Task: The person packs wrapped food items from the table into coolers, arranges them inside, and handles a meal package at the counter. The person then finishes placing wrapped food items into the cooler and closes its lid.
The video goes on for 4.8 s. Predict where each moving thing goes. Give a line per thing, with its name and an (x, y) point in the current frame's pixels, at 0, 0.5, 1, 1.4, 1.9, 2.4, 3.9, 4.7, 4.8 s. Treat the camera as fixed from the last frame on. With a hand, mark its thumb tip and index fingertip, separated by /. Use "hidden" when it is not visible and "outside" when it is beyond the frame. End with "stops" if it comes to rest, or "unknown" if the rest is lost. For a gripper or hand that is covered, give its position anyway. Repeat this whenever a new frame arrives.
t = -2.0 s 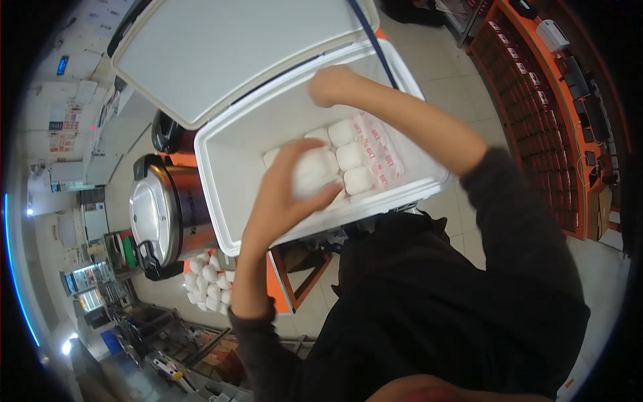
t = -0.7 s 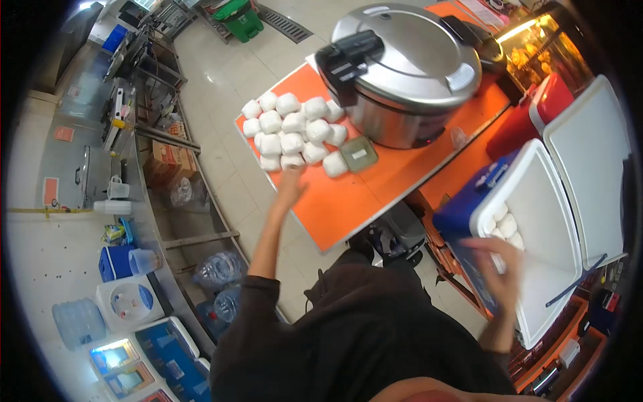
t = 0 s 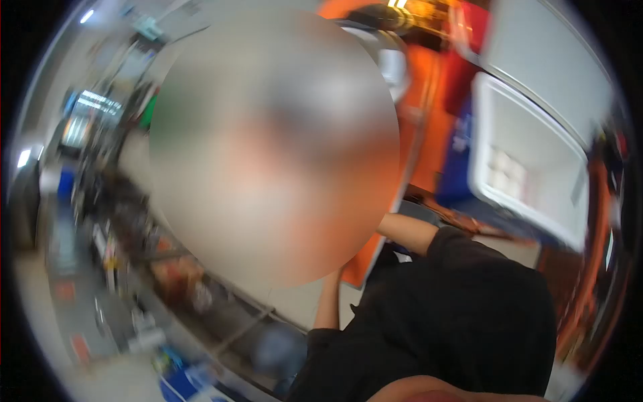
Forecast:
white wrapped rice ball: (359, 239) (435, 249) (549, 178) (529, 176) stops
white wrapped rice ball: (466, 191) (537, 182) (518, 193) (526, 198) (526, 198) (526, 198) (526, 198) (526, 198) hidden
white wrapped rice ball: hidden hidden hidden hidden hidden (258, 223) hidden (458, 187) (459, 190)
white wrapped rice ball: hidden hidden hidden hidden hidden (298, 208) (464, 256) (520, 160) (507, 157)
left hand: (342, 244)/(337, 229) (437, 259)/(440, 241) (547, 187)/(552, 170) (533, 184)/(545, 174) (542, 196)/(539, 191) (286, 234)/(275, 216) (351, 266)/(346, 241) (467, 199)/(472, 187) (474, 202)/(471, 188)
right hand: (303, 227)/(295, 200) (544, 198)/(535, 165) (515, 200)/(512, 183) (543, 158)/(540, 156) (522, 191)/(518, 184) (452, 189)/(441, 189) (473, 278)/(431, 243) (519, 176)/(512, 147) (505, 174)/(499, 143)

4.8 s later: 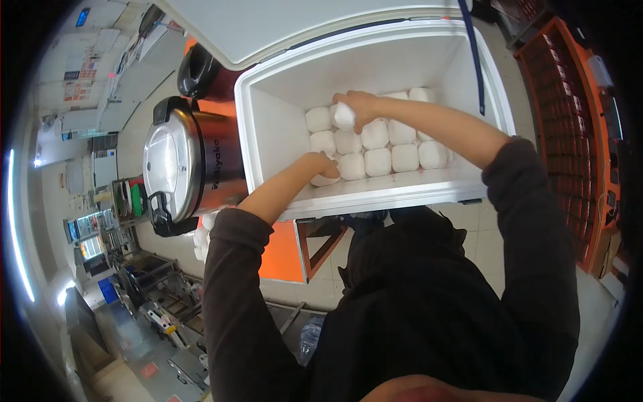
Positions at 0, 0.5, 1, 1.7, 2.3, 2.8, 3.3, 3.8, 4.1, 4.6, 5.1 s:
white wrapped rice ball: (344, 116) (315, 142) hidden hidden (317, 145) stops
white wrapped rice ball: (237, 258) (237, 258) (237, 258) (234, 260) (280, 266) (258, 263) (356, 165) (350, 165) stops
white wrapped rice ball: (231, 220) (231, 220) (231, 220) (238, 227) (238, 176) (312, 119) stops
white wrapped rice ball: hidden hidden hidden hidden hidden hidden hidden (180, 292) (207, 274) (223, 267) (232, 254)
white wrapped rice ball: hidden hidden hidden hidden hidden hidden hidden (210, 242) (210, 242) (208, 244) (205, 275)
white wrapped rice ball: hidden hidden hidden hidden hidden hidden hidden (189, 297) (219, 277) (242, 274) (251, 266)
left hand: (341, 180)/(344, 160) (227, 224)/(186, 210) (183, 312)/(185, 310) (234, 264)/(229, 258) (270, 272)/(279, 255) (272, 295)/(262, 234) (361, 179)/(357, 145) (214, 246)/(212, 235) (227, 270)/(213, 268) (242, 250)/(231, 251) (245, 241)/(236, 240)
right hand: (359, 131)/(334, 101) (318, 147)/(308, 129) (233, 260)/(241, 264) (238, 230)/(228, 223) (218, 208)/(223, 145) (309, 126)/(296, 106) (357, 145)/(357, 137) (346, 175)/(341, 149) (218, 220)/(223, 210) (209, 251)/(199, 242) (198, 264)/(197, 261)

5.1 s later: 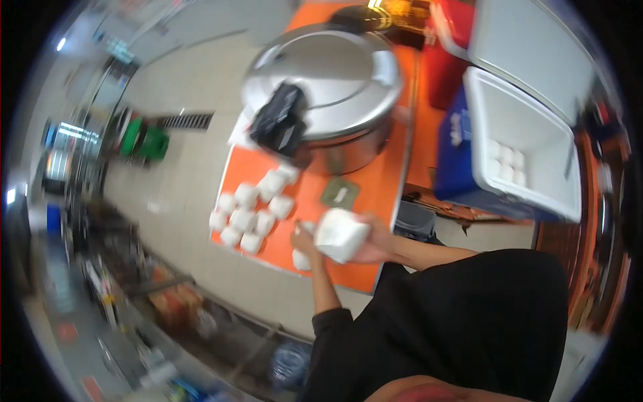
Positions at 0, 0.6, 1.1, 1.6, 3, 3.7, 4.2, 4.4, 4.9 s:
white wrapped rice ball: (306, 231) (521, 183) (530, 127) (490, 139) hidden (482, 141) stops
white wrapped rice ball: (341, 235) (482, 156) (482, 163) stops
white wrapped rice ball: (301, 259) (301, 259) (301, 259) hidden (351, 255) (485, 187) (455, 191) stops
white wrapped rice ball: hidden hidden hidden hidden (239, 215) (428, 247) (505, 152) (493, 167) (501, 165)
left hand: (317, 224)/(299, 219) (495, 204)/(488, 164) (518, 136)/(503, 114) (518, 125)/(503, 111) (245, 220)/(252, 204) (453, 290)/(452, 201) (507, 163)/(510, 139) (498, 177)/(503, 155) (549, 164)/(552, 149)
right hand: (362, 211)/(323, 210) (485, 168)/(474, 143) (500, 132)/(485, 129) (483, 146)/(476, 137) (352, 262)/(344, 242) (506, 193)/(497, 166) (518, 176)/(505, 173) (504, 164)/(497, 164) (497, 190)/(491, 182)

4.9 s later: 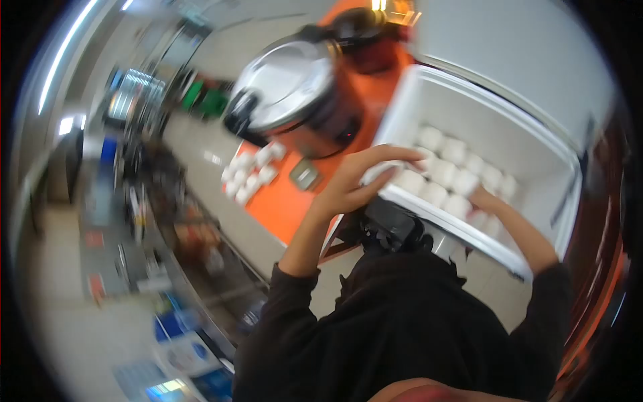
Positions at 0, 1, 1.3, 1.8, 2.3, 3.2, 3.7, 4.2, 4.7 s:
white wrapped rice ball: hidden (274, 209) (283, 216) (294, 227) (481, 160) hidden hidden hidden hidden
white wrapped rice ball: hidden (264, 151) (241, 202) (487, 175) (473, 159) hidden hidden hidden hidden
white wrapped rice ball: hidden (243, 197) (243, 197) (243, 197) (243, 197) (243, 197) (243, 195) (283, 218) (297, 225)
white wrapped rice ball: (267, 175) (267, 175) (267, 175) (267, 175) (267, 175) (267, 175) (267, 175) (268, 176) (332, 227)
left hand: (399, 170)/(415, 152) (280, 211)/(269, 200) (290, 223)/(286, 204) (295, 232)/(303, 213) (477, 182)/(488, 143) (404, 191)/(425, 178) (247, 197)/(241, 185) (288, 218)/(274, 208) (300, 229)/(300, 214)
right hand: (466, 211)/(463, 200) (259, 164)/(256, 148) (243, 212)/(235, 199) (487, 201)/(487, 155) (474, 169)/(474, 143) (480, 218)/(491, 212) (324, 140)/(324, 138) (269, 183)/(261, 172) (340, 249)/(311, 195)

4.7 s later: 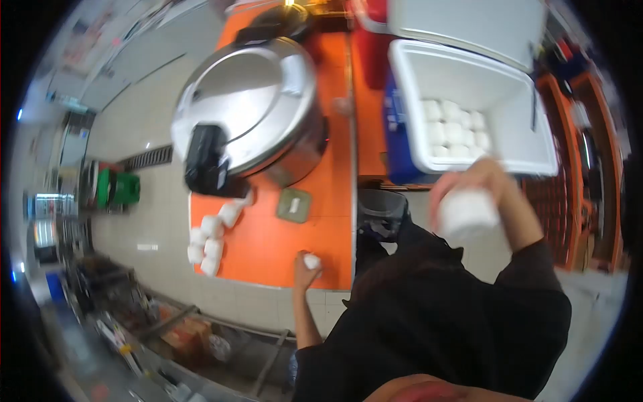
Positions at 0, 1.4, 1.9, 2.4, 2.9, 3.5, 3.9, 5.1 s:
white wrapped rice ball: (468, 215) (464, 119) hidden hidden hidden hidden hidden hidden
white wrapped rice ball: (210, 265) (210, 265) (210, 265) (221, 265) (307, 255) (340, 248) (512, 135) hidden
white wrapped rice ball: (212, 226) (212, 226) (212, 226) (209, 229) (267, 257) (492, 143) (472, 142) hidden
left hand: (319, 264)/(308, 249) (487, 121)/(491, 110) (254, 271)/(232, 269) (227, 263)/(211, 258) (312, 255)/(296, 247) (362, 221)/(350, 203) (526, 140)/(502, 114) (535, 146)/(525, 134)
right hand: (491, 228)/(421, 200) (468, 124)/(472, 110) (465, 100)/(457, 94) (206, 241)/(195, 224) (258, 264)/(249, 257) (512, 155)/(491, 133) (487, 157)/(475, 145) (486, 147)/(478, 139)

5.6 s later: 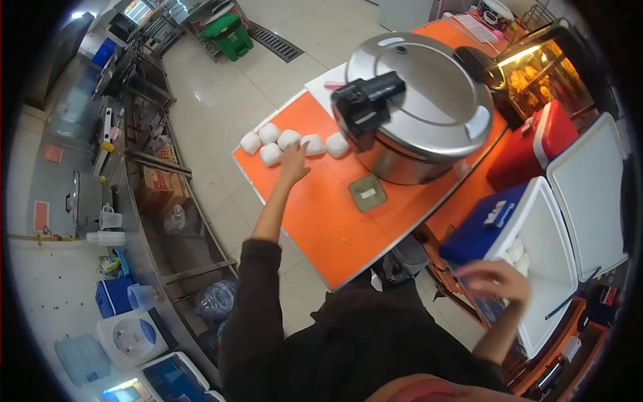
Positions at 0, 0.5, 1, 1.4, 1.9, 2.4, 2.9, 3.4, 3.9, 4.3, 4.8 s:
white wrapped rice ball: (312, 145) (311, 208) (320, 238) (406, 273) (486, 259) (472, 254) hidden hidden hidden hidden hidden
white wrapped rice ball: (338, 145) (336, 144) (414, 292) (537, 278) (522, 271) (526, 275) hidden hidden hidden hidden (567, 299)
white wrapped rice ball: (270, 154) (270, 154) (270, 154) (270, 154) (270, 154) (270, 154) (270, 154) (279, 167) (319, 226) (351, 235) (538, 263)
white wrapped rice ball: (289, 140) (289, 140) (289, 140) (289, 140) (289, 140) (289, 140) (289, 140) (288, 141) (307, 191) (541, 273) (478, 229)
left hand: (308, 163)/(308, 139) (314, 212)/(316, 193) (327, 246)/(331, 229) (400, 284)/(423, 257) (485, 268)/(499, 259) (473, 260)/(479, 252) (339, 172)/(344, 163) (284, 172)/(280, 155) (319, 231)/(324, 213) (349, 249)/(366, 218) (531, 287)/(551, 240)
right hand: (471, 284)/(460, 272) (327, 153)/(333, 134) (418, 320)/(392, 270) (535, 287)/(548, 268) (524, 270)/(526, 258) (534, 269)/(535, 268) (503, 310)/(495, 296) (284, 152)/(284, 132) (301, 197)/(296, 180) (538, 296)/(549, 248) (494, 236)/(494, 218)

